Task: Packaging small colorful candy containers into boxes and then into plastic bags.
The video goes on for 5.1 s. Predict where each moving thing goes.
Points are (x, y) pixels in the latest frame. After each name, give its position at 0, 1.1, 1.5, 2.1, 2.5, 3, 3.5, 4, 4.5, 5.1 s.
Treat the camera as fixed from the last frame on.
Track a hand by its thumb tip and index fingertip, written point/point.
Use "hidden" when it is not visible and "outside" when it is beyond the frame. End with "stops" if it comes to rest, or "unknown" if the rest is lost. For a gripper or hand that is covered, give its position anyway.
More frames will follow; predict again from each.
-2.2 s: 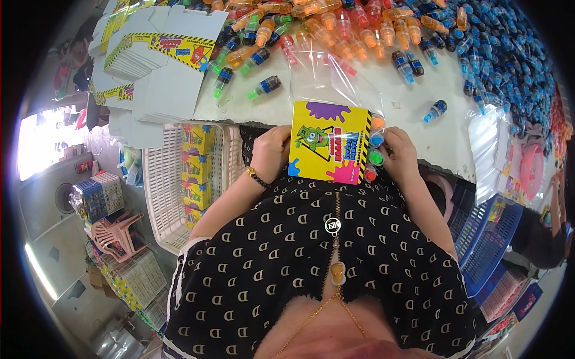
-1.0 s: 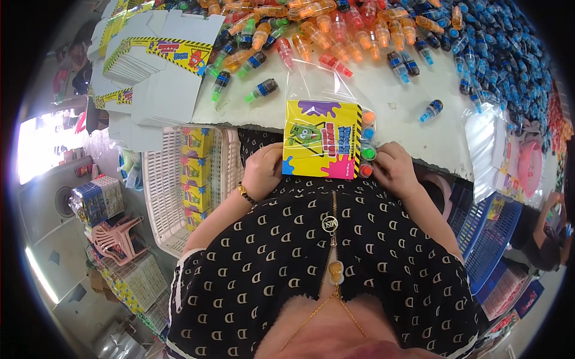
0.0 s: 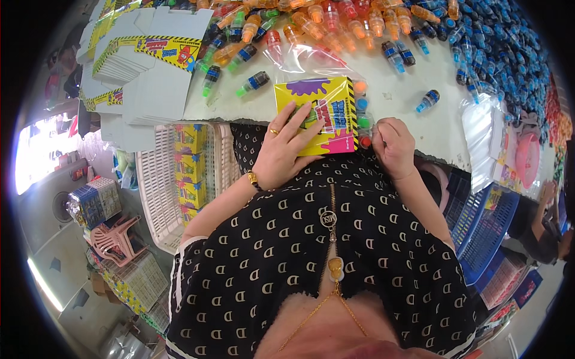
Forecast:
yellow candy display box: (320, 117) (335, 77) (334, 79) (333, 125) (325, 108) (328, 116) (292, 136) (192, 178) (218, 147) (233, 141)
clear plastic bag: (317, 92) (334, 76) (333, 76) (334, 129) (328, 115) (328, 114) (296, 141) (205, 174) (222, 140) (236, 136)
left hand: (313, 154)/(319, 121) (293, 119)/(291, 106) (291, 113)/(291, 106) (286, 167)/(299, 154) (276, 162)/(285, 147) (297, 105)/(294, 90) (248, 147)/(236, 112) (182, 196)/(188, 184) (207, 159)/(217, 163) (231, 153)/(241, 162)
right hand: (377, 132)/(379, 130) (381, 119)/(382, 112) (381, 120)/(383, 114) (375, 169)/(377, 161) (377, 159)/(377, 136) (377, 84)/(365, 63) (314, 78)/(309, 74) (252, 75)/(246, 73) (266, 104)/(258, 101) (270, 108)/(260, 107)

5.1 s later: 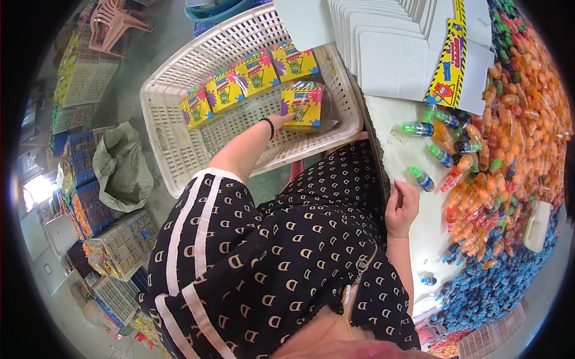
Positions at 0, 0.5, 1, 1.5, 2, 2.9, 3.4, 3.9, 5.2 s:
yellow candy display box: (302, 106) (299, 111) (297, 117) (303, 113) (314, 106) (335, 123) stops
clear plastic bag: (309, 107) (308, 111) (306, 116) (307, 112) (315, 106) (335, 123) stops
yellow candy display box: (440, 61) (440, 61) (440, 61) (440, 61) (440, 61) (487, 46) (441, 247) (406, 250) (407, 236)
left hand: (293, 115)/(285, 125) (284, 123)/(275, 124) (278, 127)/(277, 132) (288, 117)/(288, 125) (288, 102)/(285, 105) (490, 51)/(479, 40) (459, 251)/(476, 227) (412, 241)/(419, 210) (404, 228)/(424, 192)

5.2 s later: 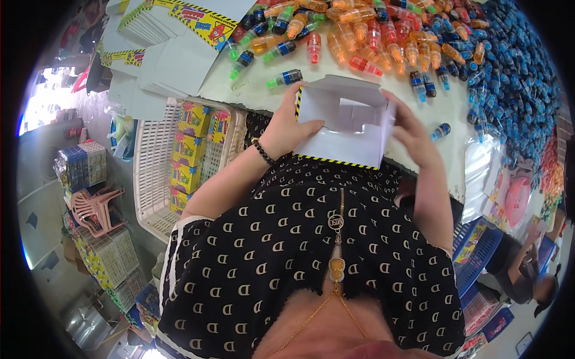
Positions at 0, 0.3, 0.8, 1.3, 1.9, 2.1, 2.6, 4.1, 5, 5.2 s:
yellow candy display box: (343, 124) (343, 127) (338, 131) (336, 144) (335, 131) (338, 130) stops
bunch of red candy bottles: hidden hidden hidden hidden hidden hidden hidden (346, 41) (354, 76) (351, 98)
bunch of red candy bottles: hidden hidden hidden hidden hidden hidden hidden (426, 22) (402, 115) (404, 105)
left hand: (320, 122)/(303, 83) (322, 122)/(305, 79) (315, 129)/(307, 83) (352, 158)/(359, 106) (323, 99)/(333, 93) (324, 97)/(334, 92) (306, 55)/(315, 52) (362, 28)/(361, 30) (368, 70)/(372, 64) (367, 104)/(369, 98)
right hand: (387, 125)/(387, 96) (367, 128)/(378, 90) (355, 129)/(358, 89) (375, 149)/(393, 99) (344, 144)/(334, 121) (347, 141)/(338, 120) (379, 70)/(382, 68) (414, 16)/(417, 12) (415, 134)/(401, 122) (412, 125)/(400, 110)

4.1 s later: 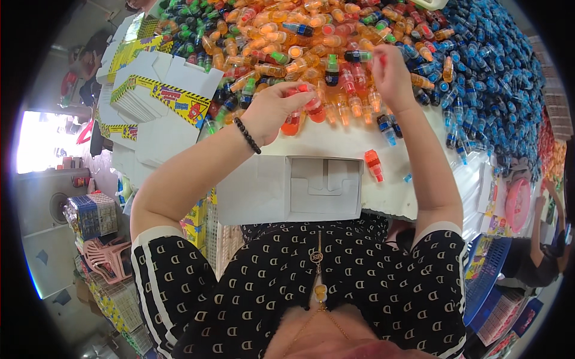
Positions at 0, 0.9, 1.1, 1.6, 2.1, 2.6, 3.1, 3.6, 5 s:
bunch of red candy bottles: (303, 109) (309, 151) (312, 170) (313, 219) (316, 219) (295, 219) stops
bunch of red candy bottles: (381, 61) (374, 164) (372, 156) (332, 217) (338, 220) (332, 223) stops
bunch of red and green candy bottles: hidden hidden hidden hidden hidden hidden (240, 59) (230, 55) (237, 106)
left hand: (313, 94)/(316, 94) (318, 143)/(325, 133) (326, 173)/(330, 163) (307, 227)/(316, 210) (313, 220)/(325, 205) (225, 71)/(226, 63) (236, 65)/(230, 57) (226, 46)/(229, 48) (230, 89)/(240, 88)
right hand: (368, 59)/(371, 53) (390, 179)/(374, 172) (384, 172)/(368, 163) (341, 223)/(328, 217) (337, 230)/(330, 210) (343, 113)/(339, 99) (304, 42)/(299, 30) (288, 46)/(288, 42) (380, 60)/(390, 60)

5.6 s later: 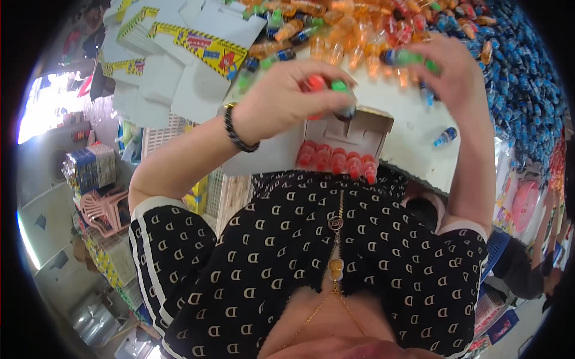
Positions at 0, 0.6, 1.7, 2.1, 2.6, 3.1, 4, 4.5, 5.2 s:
bunch of red and green candy bottles: (328, 97) (334, 157) (323, 153) stops
bunch of green-capped candy bottles: (410, 59) (362, 158) stops
bunch of orange and blue candy bottles: hidden hidden hidden (396, 70) (431, 85) (414, 92) (357, 69) (341, 143) (322, 145)
bunch of blue candy bottles: hidden hidden (463, 130) (494, 133) (463, 106) (448, 109) (461, 96) (377, 147) (353, 147)
left hand: (345, 99)/(347, 87) (330, 169)/(349, 148) (321, 63)/(338, 66) (397, 63)/(395, 59) (418, 99)/(419, 94) (412, 100)/(412, 88) (362, 71)/(366, 62) (338, 148)/(351, 131) (324, 154)/(333, 138)
right hand: (414, 65)/(415, 48) (358, 162)/(355, 144) (462, 118)/(464, 113) (493, 125)/(497, 125) (458, 105)/(467, 103) (441, 121)/(439, 110) (456, 108)/(452, 100) (385, 156)/(380, 145) (354, 160)/(346, 134)

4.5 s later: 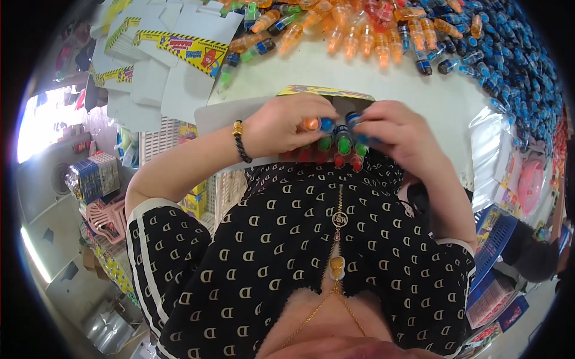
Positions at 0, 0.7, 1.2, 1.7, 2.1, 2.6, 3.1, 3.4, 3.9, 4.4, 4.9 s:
bunch of orange and blue candy bottles: (318, 124) (302, 130) (294, 121) (294, 121) (294, 121) (294, 121) (294, 121) (294, 121) (294, 121) (294, 121) hidden
bunch of blue candy bottles: (361, 127) (341, 129) (342, 123) stops
bunch of orange candy bottles: hidden hidden (331, 29) (350, 32) (359, 44) (304, 50) (314, 110) (316, 106) (297, 97) (297, 97) hidden
bunch of orange candy bottles: hidden hidden (370, 45) (381, 43) (430, 71) (437, 73) (341, 107) (356, 105) (351, 98) stops
left hand: (320, 131)/(333, 113) (309, 140)/(317, 122) (300, 42)/(317, 30) (339, 49)/(358, 38) (357, 59)/(369, 52) (309, 38)/(312, 18) (309, 116)/(323, 101) (311, 115)/(321, 98) (275, 81)/(262, 61) (292, 91)/(255, 94) (298, 140)/(317, 103)
right hand: (373, 138)/(365, 125) (342, 145)/(330, 117) (398, 63)/(387, 41) (371, 48)/(373, 34) (433, 50)/(435, 50) (433, 58)/(438, 54) (353, 113)/(348, 105) (342, 110)/(339, 98) (350, 88)/(341, 82) (366, 81)/(352, 70) (472, 152)/(475, 156)

